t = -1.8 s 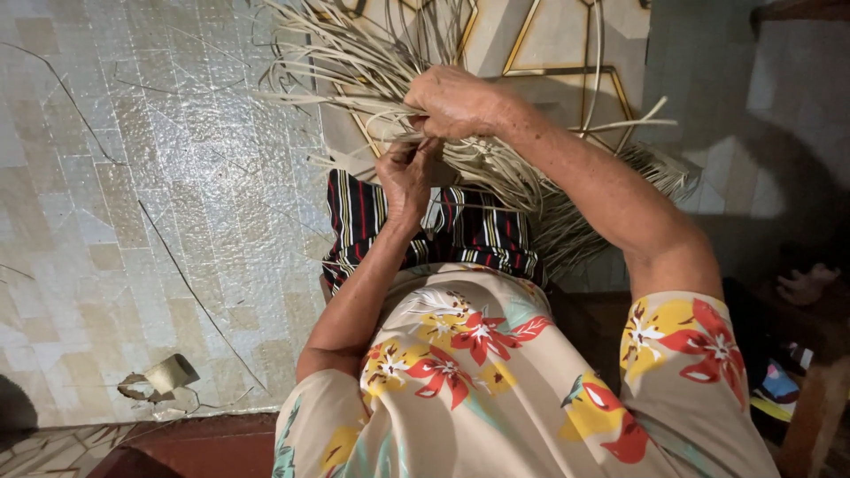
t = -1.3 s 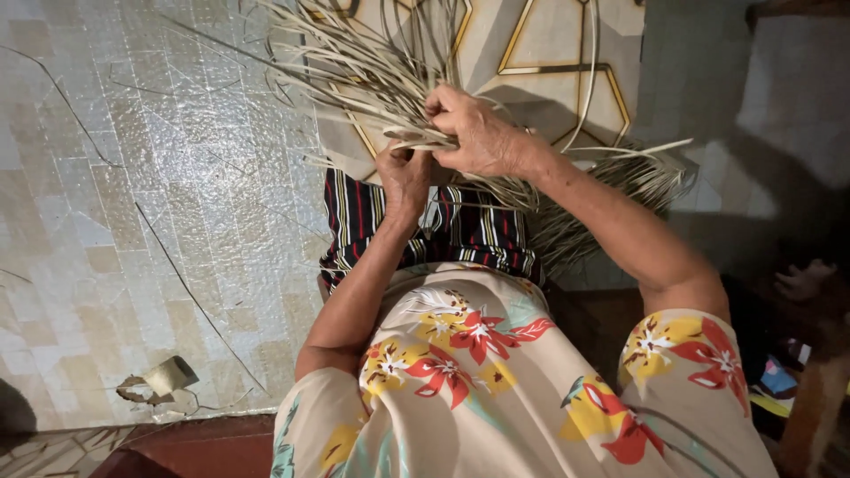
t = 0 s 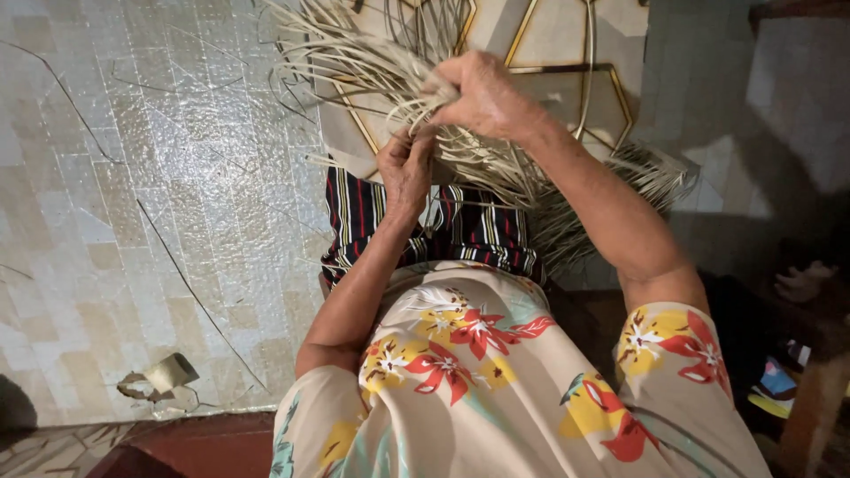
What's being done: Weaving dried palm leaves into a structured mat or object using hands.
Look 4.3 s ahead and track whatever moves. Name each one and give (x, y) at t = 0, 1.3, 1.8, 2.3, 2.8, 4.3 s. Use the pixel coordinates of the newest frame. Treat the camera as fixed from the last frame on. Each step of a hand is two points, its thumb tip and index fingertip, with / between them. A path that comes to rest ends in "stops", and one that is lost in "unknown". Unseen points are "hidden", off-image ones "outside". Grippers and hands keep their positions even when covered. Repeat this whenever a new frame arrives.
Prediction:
partly woven palm leaf piece: (428, 117) (428, 117) (435, 120) (444, 125) (430, 132) (442, 131)
left hand: (428, 135)/(433, 144) (422, 130)/(422, 147) (434, 138)/(430, 140) (433, 129)/(433, 131) (392, 113)/(392, 114) (423, 153)/(425, 150)
right hand: (434, 126)/(435, 112) (435, 132)/(456, 139) (454, 161)/(472, 141) (463, 189)/(478, 154) (471, 193)/(486, 154) (465, 178)/(483, 178)

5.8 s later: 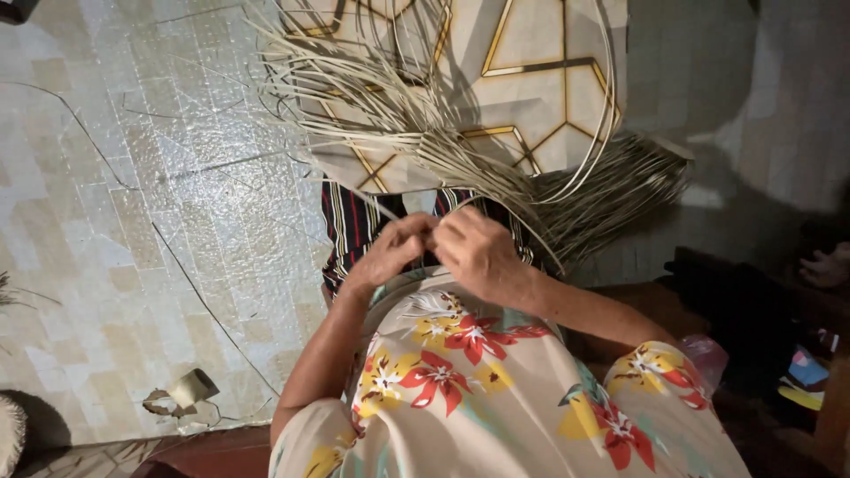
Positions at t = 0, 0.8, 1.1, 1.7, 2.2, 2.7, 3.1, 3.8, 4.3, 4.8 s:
single dried palm strip: (398, 220) (359, 213) (374, 215) (443, 191) (449, 193) (437, 193) (403, 188) (453, 190) (451, 147) (439, 137)
left hand: (421, 239)/(443, 227) (299, 118)/(302, 129) (288, 106)/(282, 108) (434, 195)/(423, 179) (448, 200)/(449, 195) (403, 177)/(402, 179) (279, 165)/(281, 162) (446, 193)/(448, 189) (388, 182)/(388, 192) (399, 163)/(398, 161)
right hand: (435, 241)/(436, 242) (454, 290)/(449, 297) (463, 276)/(462, 271) (453, 204)/(458, 192) (456, 198)/(454, 188) (455, 205)/(453, 206) (483, 210)/(482, 210) (463, 198)/(456, 192) (546, 95)/(541, 108) (475, 159)/(477, 146)

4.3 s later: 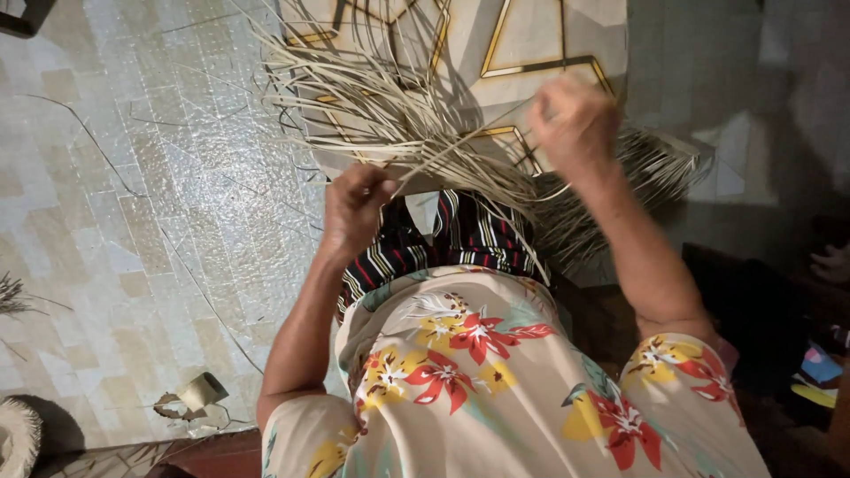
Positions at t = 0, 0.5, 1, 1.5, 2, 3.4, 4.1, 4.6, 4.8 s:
partly woven palm leaf piece: (432, 143) (432, 143) (414, 161) (417, 165) (416, 166) (420, 168) (424, 164) stops
single dried palm strip: (452, 146) (438, 136) (422, 159) (438, 164) hidden hidden hidden hidden hidden
left hand: (389, 182)/(389, 192) (399, 163)/(398, 161) (391, 188)/(390, 182) (401, 192)/(399, 188) (406, 198)/(405, 194) (418, 191)/(419, 190) (422, 180)/(425, 182) stops
right hand: (546, 92)/(541, 105) (475, 158)/(477, 144) (425, 197)/(428, 202) (420, 201)/(425, 193) (422, 191)/(408, 191) (424, 209)/(428, 203) (441, 199)/(452, 194) (437, 197)/(454, 198) (438, 193)/(438, 197)

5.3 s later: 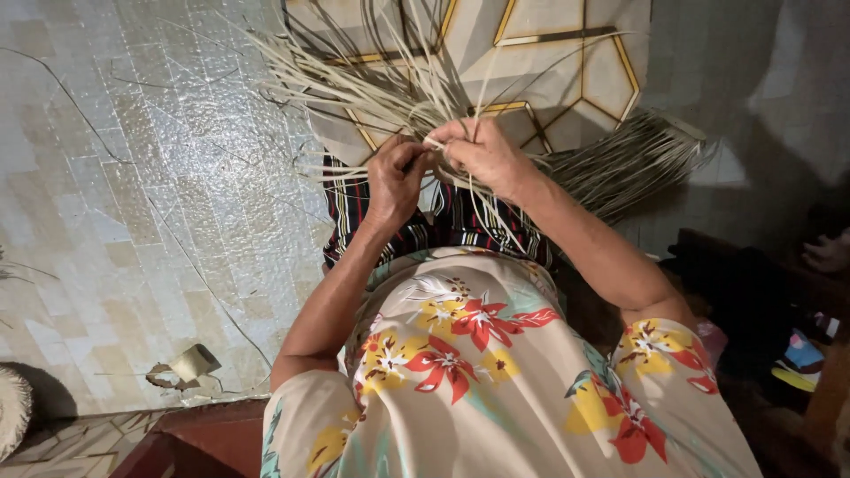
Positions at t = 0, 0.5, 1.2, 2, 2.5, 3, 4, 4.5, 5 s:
right hand: (448, 153)/(430, 142) (444, 147)/(466, 153) (435, 176)/(441, 170) (452, 167)/(458, 167) (447, 154)/(435, 152) (440, 148)/(452, 138) (451, 170)/(460, 163) (449, 166)/(451, 170) (440, 144)/(438, 130)

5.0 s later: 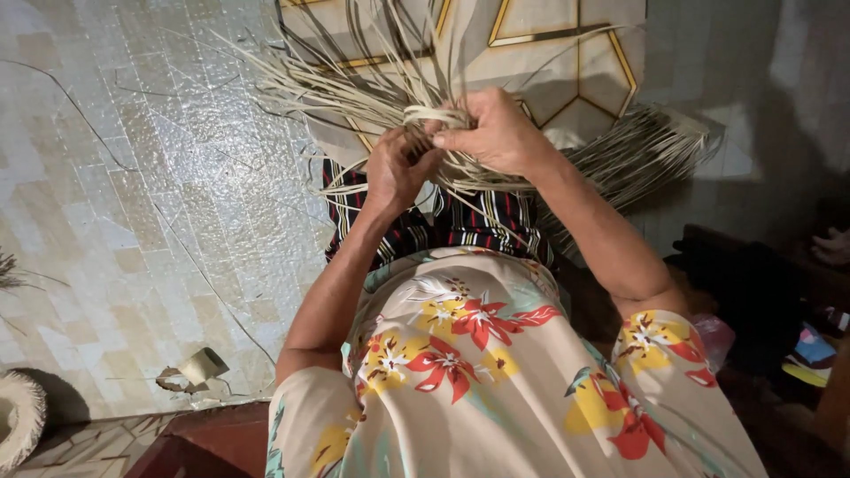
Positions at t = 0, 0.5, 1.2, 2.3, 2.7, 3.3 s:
left hand: (439, 152)/(430, 153) (431, 147)/(426, 152) (433, 149)/(421, 156) (429, 137)/(425, 143) (433, 150)/(427, 143) (442, 138)/(436, 152)
right hand: (439, 144)/(437, 131) (437, 166)/(442, 145) (452, 160)/(468, 172) (453, 181)/(465, 167) (577, 141)/(591, 108) (458, 157)/(464, 160)

